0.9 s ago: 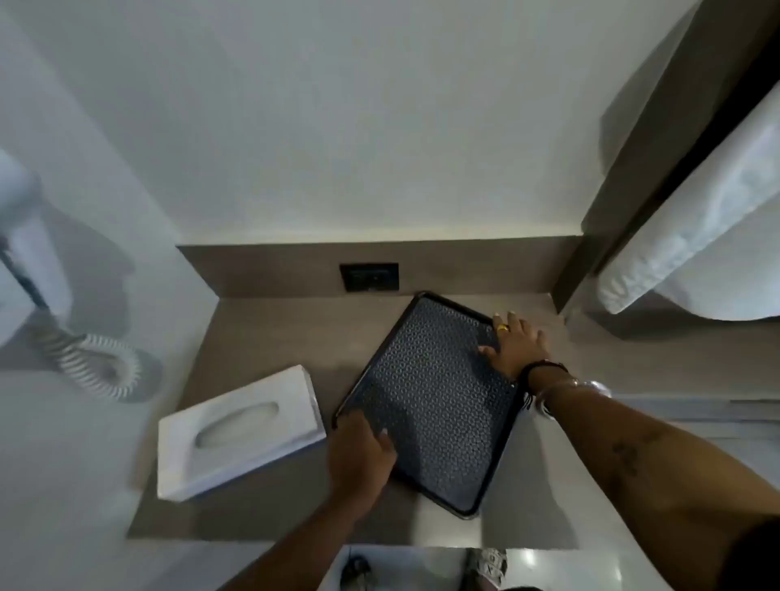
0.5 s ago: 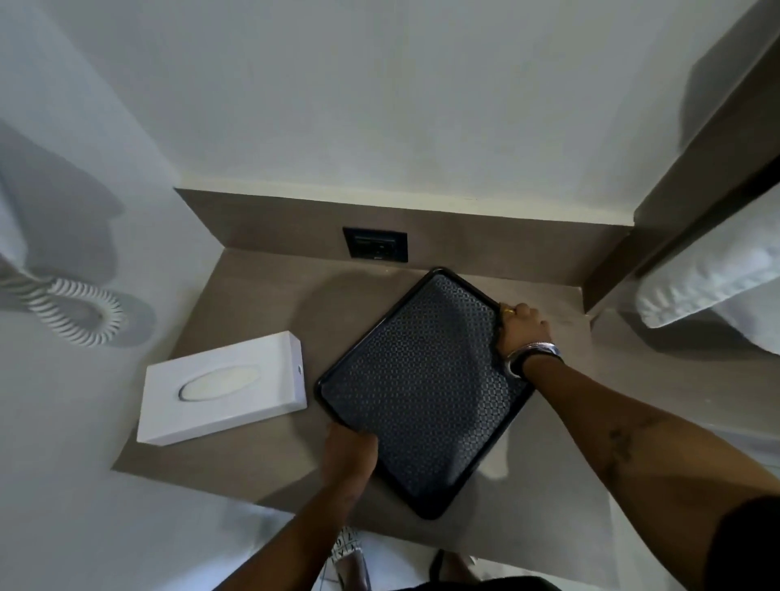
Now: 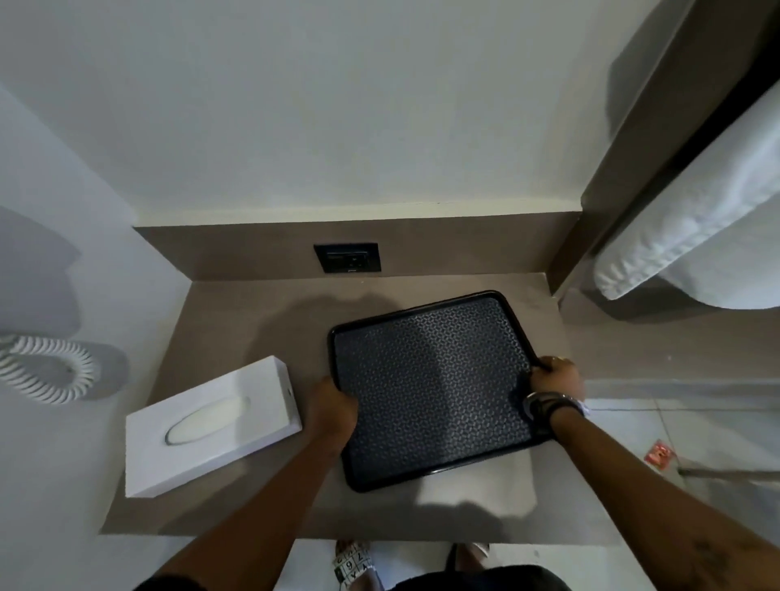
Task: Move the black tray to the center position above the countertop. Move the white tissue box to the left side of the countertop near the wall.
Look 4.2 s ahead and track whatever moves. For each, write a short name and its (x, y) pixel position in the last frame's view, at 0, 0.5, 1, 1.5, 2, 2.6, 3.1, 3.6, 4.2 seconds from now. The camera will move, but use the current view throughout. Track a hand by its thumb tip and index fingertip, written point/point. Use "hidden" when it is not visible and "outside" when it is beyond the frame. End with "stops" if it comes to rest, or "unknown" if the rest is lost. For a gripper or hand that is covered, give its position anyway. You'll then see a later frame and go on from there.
black rectangular tray: (436, 388) (428, 394) (429, 395) (431, 395) (429, 361) (429, 338) stops
white tissue box: (210, 424) (210, 424) (210, 424) (210, 424) (210, 424) (210, 424) (210, 424) (218, 419) (206, 372)
left hand: (343, 395)/(346, 406) (336, 388)/(340, 397) (342, 396)/(336, 394) (413, 532)/(391, 470) (411, 483)/(390, 431) (408, 451)/(392, 401) (320, 402)/(297, 355) (233, 469)/(222, 374) (241, 386)/(180, 333)
right hand: (537, 374)/(531, 368) (533, 410)/(532, 401) (527, 407)/(530, 397) (436, 522)/(452, 467) (424, 484)/(446, 435) (424, 448)/(443, 402) (364, 495)/(371, 444) (325, 495)/(339, 437) (322, 495)/(338, 436)

